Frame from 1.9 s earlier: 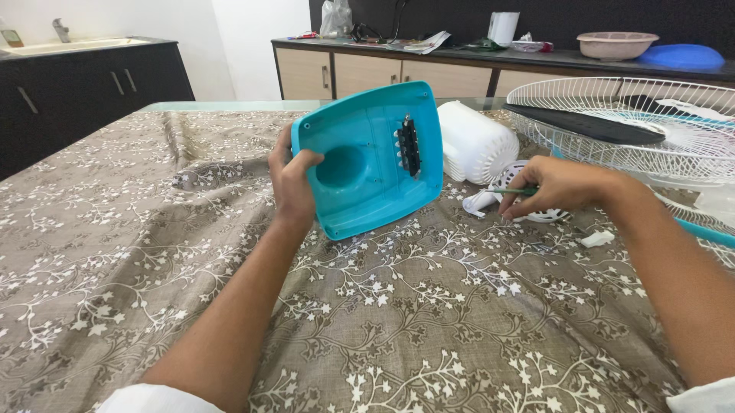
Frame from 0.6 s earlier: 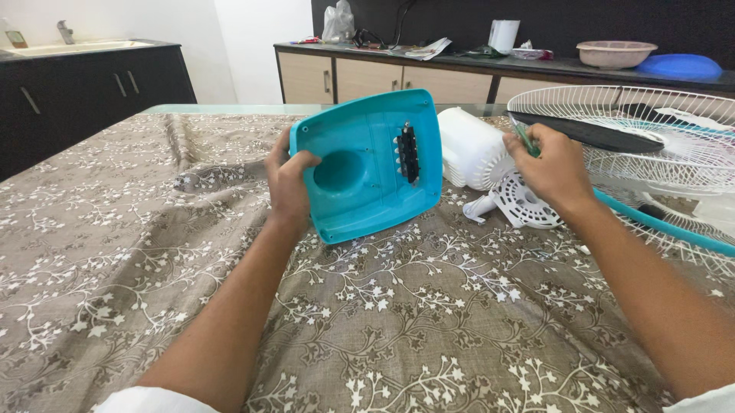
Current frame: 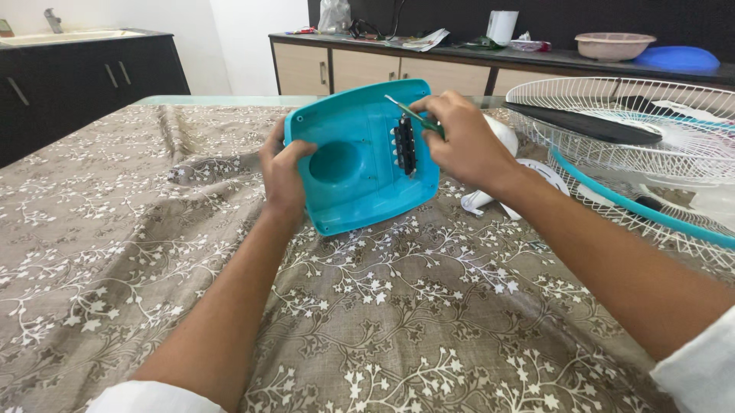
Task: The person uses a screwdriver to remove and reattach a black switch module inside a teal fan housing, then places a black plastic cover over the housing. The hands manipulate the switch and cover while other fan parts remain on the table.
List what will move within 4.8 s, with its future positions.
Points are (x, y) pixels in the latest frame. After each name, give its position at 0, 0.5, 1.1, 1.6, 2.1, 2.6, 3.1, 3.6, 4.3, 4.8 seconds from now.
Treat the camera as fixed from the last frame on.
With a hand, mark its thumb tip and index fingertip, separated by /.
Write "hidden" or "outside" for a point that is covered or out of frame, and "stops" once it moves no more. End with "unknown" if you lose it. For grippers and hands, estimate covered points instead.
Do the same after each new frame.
green-handled screwdriver: (420, 119) (443, 134) (437, 124) (439, 120) (433, 114) (426, 118) (432, 117) (439, 117) stops
left hand: (308, 148)/(311, 122) (305, 130)/(310, 120) (309, 124)/(319, 120) (308, 124)/(315, 115) (313, 126)/(319, 116) stops
right hand: (427, 134)/(414, 107) (442, 140)/(439, 126) (443, 127)/(438, 121) (443, 122)/(438, 116) (437, 114)/(432, 106) (429, 125)/(412, 116) (436, 105)/(445, 108) (430, 123)/(430, 113) (430, 114)/(435, 104) (439, 101)/(450, 111)

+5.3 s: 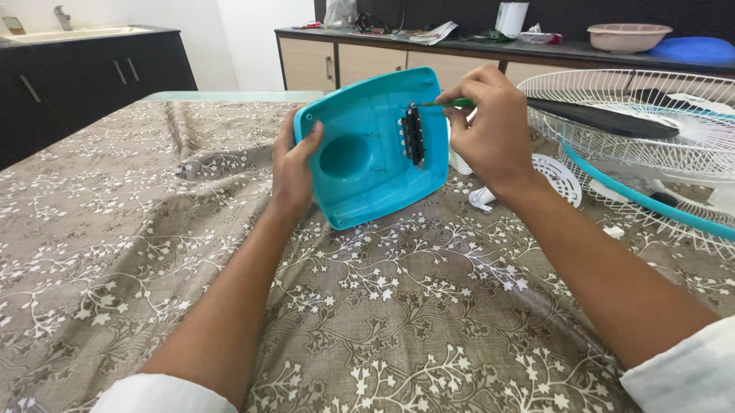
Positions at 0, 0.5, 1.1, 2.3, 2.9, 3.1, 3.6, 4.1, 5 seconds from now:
green-handled screwdriver: (452, 103) (445, 104) (456, 103) (452, 104) (453, 111) (451, 115) (446, 109) (439, 107) (524, 153)
right hand: (446, 110)/(438, 100) (442, 92)/(453, 93) (433, 94)/(450, 82) (441, 106)/(444, 98) (456, 122)/(454, 112) (434, 124)/(440, 113) (424, 116)/(431, 110) (428, 114)/(435, 103) (506, 194)/(510, 195)

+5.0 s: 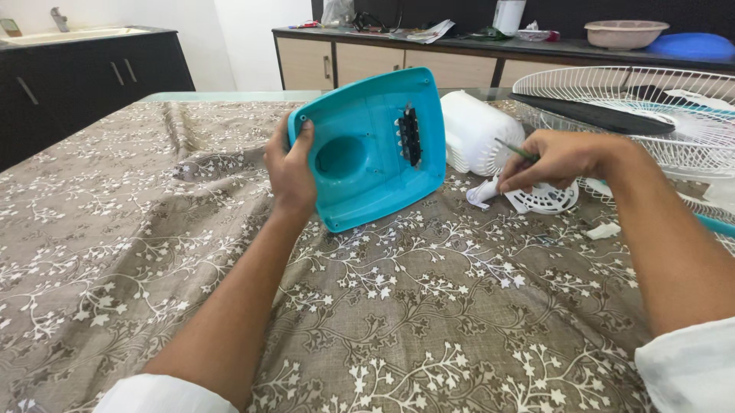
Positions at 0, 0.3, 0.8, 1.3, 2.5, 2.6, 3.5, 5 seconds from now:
green-handled screwdriver: (520, 151) (513, 172) (515, 116) (420, 144) (494, 112) (494, 109) (452, 157) (436, 229)
black switch module with white buttons: (409, 135) (410, 136) (410, 136) (409, 130) (446, 120) (449, 112) (413, 145) (409, 147)
left hand: (305, 119)/(308, 111) (307, 121)/(311, 114) (307, 123)/(311, 114) (311, 121)/(319, 118) (305, 116)/(303, 109) (306, 111)/(279, 95) (401, 152)/(398, 148) (400, 167)/(392, 134)
right hand: (503, 192)/(507, 193) (509, 212)/(509, 213) (486, 129)/(494, 126) (401, 155)/(419, 130) (454, 140)/(455, 122) (453, 130)/(458, 108) (428, 161)/(419, 129) (425, 168)/(419, 130)

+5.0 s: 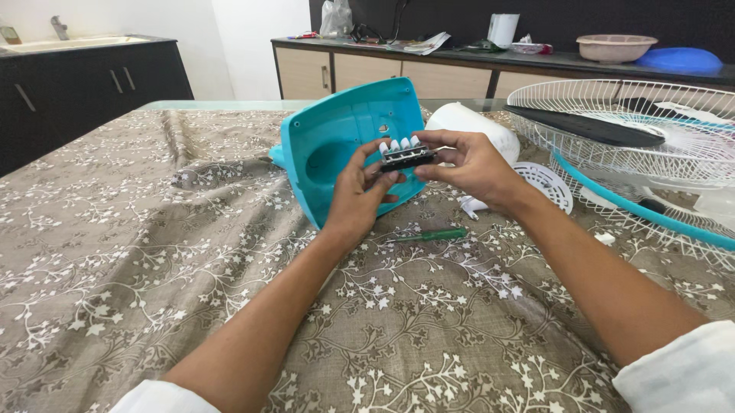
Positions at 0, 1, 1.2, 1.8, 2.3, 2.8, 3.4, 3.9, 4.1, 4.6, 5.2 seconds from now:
black switch module with white buttons: (405, 155) (407, 153) (406, 152) (406, 152) (405, 150) (405, 162) (406, 164) (399, 161) (399, 158) (419, 129) (426, 134)
left hand: (396, 175)/(389, 142) (389, 172)/(381, 144) (387, 170)/(381, 144) (390, 168)/(384, 131) (387, 169)/(378, 130) (405, 182)/(396, 142) (408, 184)/(396, 147) (396, 177)/(390, 136) (394, 175)/(383, 120) (333, 125)/(300, 87) (298, 127)/(301, 138)
right hand: (421, 176)/(415, 138) (425, 168)/(420, 134) (423, 169)/(418, 135) (427, 167)/(420, 133) (424, 166)/(418, 128) (416, 183)/(409, 143) (419, 180)/(409, 148) (414, 183)/(403, 137) (411, 181)/(406, 141) (436, 136)/(417, 144) (434, 148)/(425, 147)

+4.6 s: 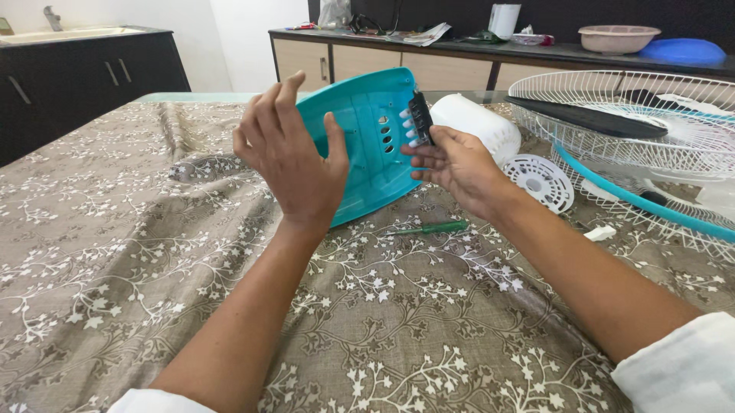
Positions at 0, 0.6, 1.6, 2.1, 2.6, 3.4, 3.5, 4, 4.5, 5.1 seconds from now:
black switch module with white buttons: (418, 120) (425, 125) (407, 138) (402, 139) (395, 134) stops
left hand: (330, 115)/(296, 76) (294, 118)/(298, 129) (291, 121)/(299, 129) (305, 126)/(298, 115) (305, 113)/(302, 125) (311, 122)/(295, 114) (313, 124)/(297, 115) stops
right hand: (435, 127)/(416, 136) (433, 140)/(424, 138) (415, 154)/(420, 139) (408, 157)/(414, 143) (431, 171)/(405, 137) (400, 172)/(407, 138) (402, 168)/(408, 137) (402, 169)/(408, 141) (403, 164)/(412, 132) (509, 206)/(510, 211)

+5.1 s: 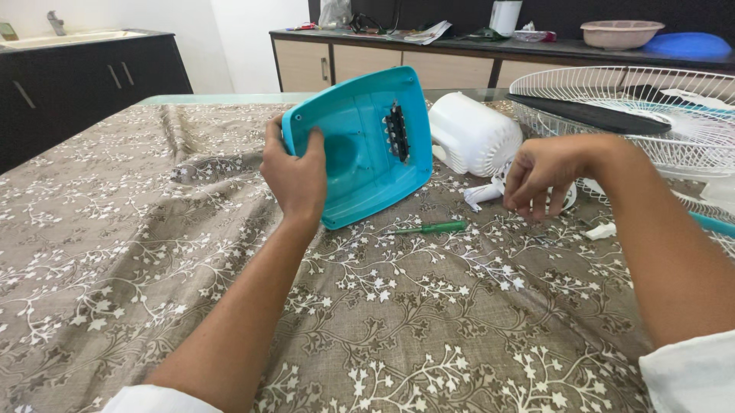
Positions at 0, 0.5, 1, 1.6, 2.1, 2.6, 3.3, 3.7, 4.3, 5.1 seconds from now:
teal fan housing: (358, 146) (357, 146) (358, 146) (357, 147) (362, 148) (374, 150) stops
black switch module with white buttons: (396, 132) (395, 132) (396, 132) (394, 133) (400, 134) (413, 135) stops
left hand: (314, 127)/(296, 117) (313, 127)/(296, 118) (314, 129)/(297, 120) (304, 121)/(300, 124) (308, 117)/(310, 127) (320, 123)/(319, 129) (319, 126)/(316, 131) stops
right hand: (511, 205)/(512, 209) (492, 210)/(482, 208) (504, 216)/(503, 217) (482, 185)/(475, 186) (428, 134)/(425, 126) (424, 107)/(422, 100) (418, 107)/(414, 98) stops

